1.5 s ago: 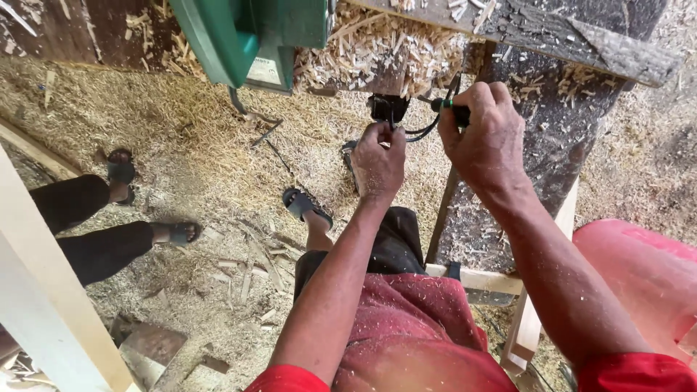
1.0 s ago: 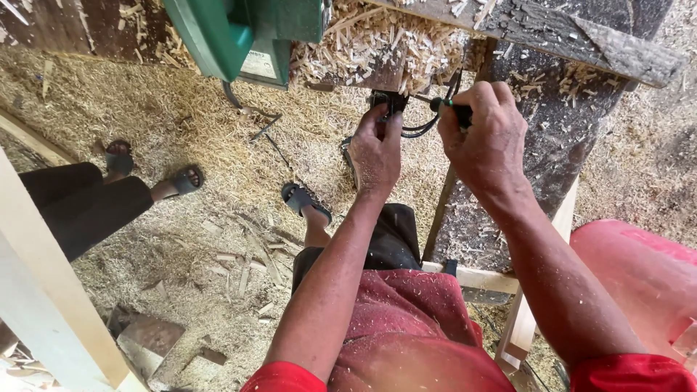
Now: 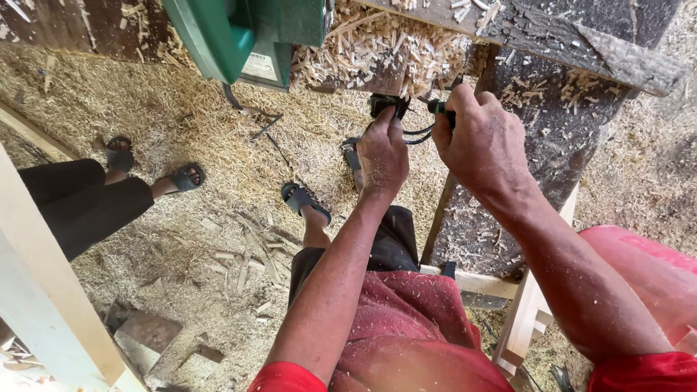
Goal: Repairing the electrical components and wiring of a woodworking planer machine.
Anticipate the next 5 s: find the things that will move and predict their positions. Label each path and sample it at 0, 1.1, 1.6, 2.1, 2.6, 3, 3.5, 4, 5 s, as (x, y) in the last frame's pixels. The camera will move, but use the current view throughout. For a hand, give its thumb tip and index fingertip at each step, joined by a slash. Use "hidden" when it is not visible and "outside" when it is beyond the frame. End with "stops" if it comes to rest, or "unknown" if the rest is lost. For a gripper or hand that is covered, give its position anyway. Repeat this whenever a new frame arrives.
green and black screwdriver: (439, 108) (437, 112) (435, 115) (431, 121) (430, 123) (438, 133) (415, 125) (412, 132) (418, 130)
left hand: (392, 119)/(392, 109) (403, 118)/(401, 106) (409, 109)/(414, 101) (409, 117)/(412, 102) (414, 114)/(417, 105) (412, 104)/(417, 108) (412, 104)/(417, 104) (416, 112)/(422, 109) (413, 107)/(422, 116)
right hand: (444, 113)/(456, 113) (436, 119)/(453, 115) (438, 126)/(453, 120) (433, 130)/(451, 125) (433, 131)/(449, 126) (441, 144)/(459, 143) (418, 134)/(420, 123) (416, 150)/(418, 133) (418, 138)/(436, 140)

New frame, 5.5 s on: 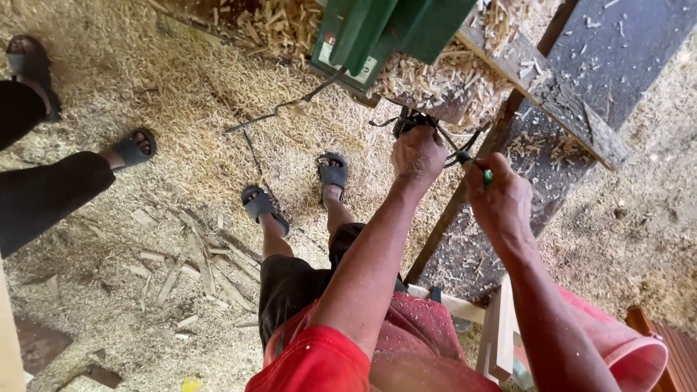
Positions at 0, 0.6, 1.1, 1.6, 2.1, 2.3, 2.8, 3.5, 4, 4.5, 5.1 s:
green and black screwdriver: (465, 159) (472, 159) (473, 154) (471, 154) (467, 149) (466, 141) (463, 143) (462, 146) (463, 142) (467, 151) (469, 151)
left hand: (433, 132)/(435, 134) (433, 134)/(434, 140) (431, 133)/(433, 142) (436, 130)/(435, 134) (438, 122)/(434, 124) (442, 121)/(436, 124) (378, 138)/(386, 151) (404, 123)/(411, 135) (399, 128)/(410, 143) (407, 122)/(417, 138) (409, 126)/(418, 150)
right hand: (475, 165)/(477, 174) (483, 163)/(482, 169) (486, 159)/(483, 165) (474, 161)/(477, 168) (476, 150)/(478, 158) (474, 146)/(479, 152) (479, 147)/(477, 147) (466, 147)/(474, 150) (467, 145)/(477, 138) (471, 157)/(486, 155) (474, 155)/(482, 154)

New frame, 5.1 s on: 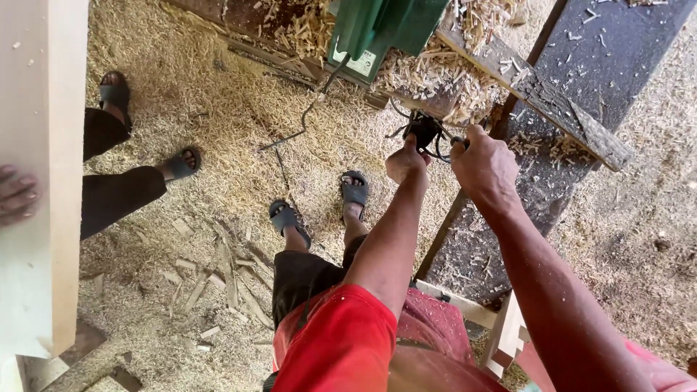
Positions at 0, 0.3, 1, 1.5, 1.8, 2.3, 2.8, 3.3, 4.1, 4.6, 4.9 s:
green and black screwdriver: (456, 142) (457, 141) (453, 147) (451, 152) (468, 143) (521, 218) (509, 197) (508, 196) (517, 199) (462, 160) (469, 156)
left hand: (409, 133)/(419, 154) (411, 133)/(420, 150) (405, 151)/(409, 161) (396, 154)/(399, 161) (361, 168)/(366, 177) (360, 164)/(356, 160) (431, 157)/(418, 137) (430, 151)/(426, 165) (426, 143)/(425, 136) stops
right hand: (460, 144)/(469, 144) (461, 143)/(468, 143) (460, 152)/(469, 130) (450, 149)/(459, 145) (459, 147)/(468, 142) (517, 205)/(526, 198) (501, 202)/(522, 200) (501, 208)/(522, 206) (514, 212)/(521, 210) (467, 162)/(466, 158) (478, 159)/(475, 155)

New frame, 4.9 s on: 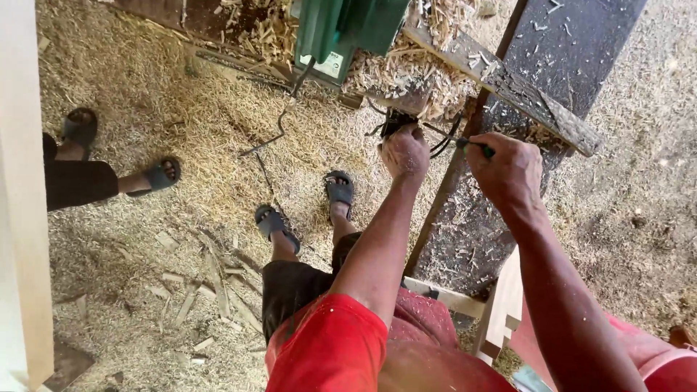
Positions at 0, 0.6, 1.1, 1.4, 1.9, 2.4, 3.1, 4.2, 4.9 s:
green and black screwdriver: (465, 144) (441, 132) (445, 131) (434, 131) (435, 132) (434, 130) (426, 129) (429, 136) (434, 128)
left hand: (420, 133)/(418, 130) (417, 125)/(397, 122) (417, 124)/(397, 120) (412, 127)/(396, 118) (415, 125)/(393, 120) (366, 140)/(360, 140) (386, 132)/(391, 141) (372, 133)/(367, 138) (398, 129)/(394, 149)
right hand: (475, 146)/(471, 143) (445, 131)/(443, 132) (446, 129)/(446, 127) (440, 135)/(439, 136) (440, 132)/(440, 134) (440, 130)/(440, 133) (430, 134)/(433, 135) (434, 131)/(436, 135) (440, 130)/(442, 135)

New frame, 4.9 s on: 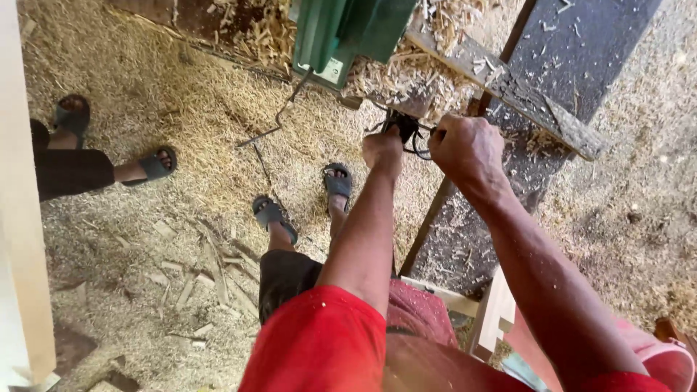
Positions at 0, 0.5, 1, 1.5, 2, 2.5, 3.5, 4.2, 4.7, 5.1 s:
green and black screwdriver: (436, 132) (435, 136) (436, 132) (434, 132) (434, 131) (434, 132) (429, 132) (429, 130) (423, 125) (424, 137)
left hand: (397, 129)/(392, 149) (403, 126)/(402, 149) (401, 123)/(400, 139) (394, 123)/(394, 137) (397, 123)/(394, 139) (377, 125)/(377, 149) (388, 133)/(392, 140) (389, 136)/(396, 148) (379, 136)/(383, 137) (377, 140)/(383, 137)
right hand: (442, 134)/(443, 138) (443, 132)/(444, 133) (440, 135)/(442, 136) (441, 134)/(441, 135) (440, 135)/(440, 137) (439, 132)/(440, 136) (433, 134)/(436, 133) (434, 133)/(437, 132) (430, 134)/(433, 137) (423, 136)/(426, 135)

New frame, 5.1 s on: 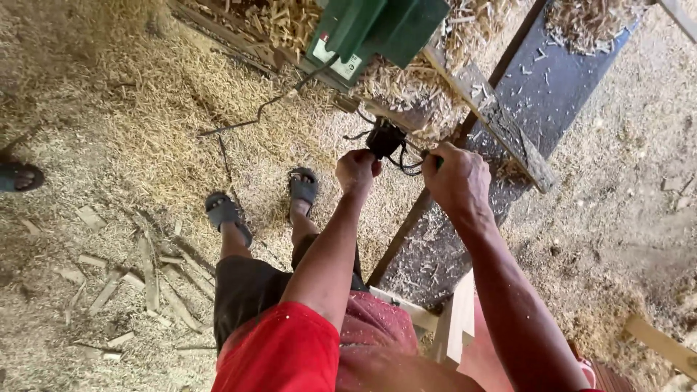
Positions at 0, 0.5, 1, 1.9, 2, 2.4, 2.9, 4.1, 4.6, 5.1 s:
green and black screwdriver: (429, 156) (426, 144) (427, 146) (439, 126) (438, 128) (437, 131) (439, 131) (439, 131) (437, 130) (434, 128)
left hand: (369, 152)/(375, 150) (370, 153)/(377, 151) (372, 146)/(376, 143) (247, 219)/(241, 214) (243, 235)/(238, 231) (244, 230)/(242, 227) (248, 236)/(245, 233) (249, 233)/(244, 230) (250, 232)/(246, 229) (252, 231)/(249, 228)
right hand: (429, 155)/(431, 155) (428, 145)/(429, 146) (427, 143)/(430, 143) (442, 133)/(442, 134) (442, 129)/(443, 131) (439, 132)/(441, 133) (442, 134)/(442, 133) (441, 133)/(444, 134) (438, 134)/(441, 133) (437, 134)/(438, 132)

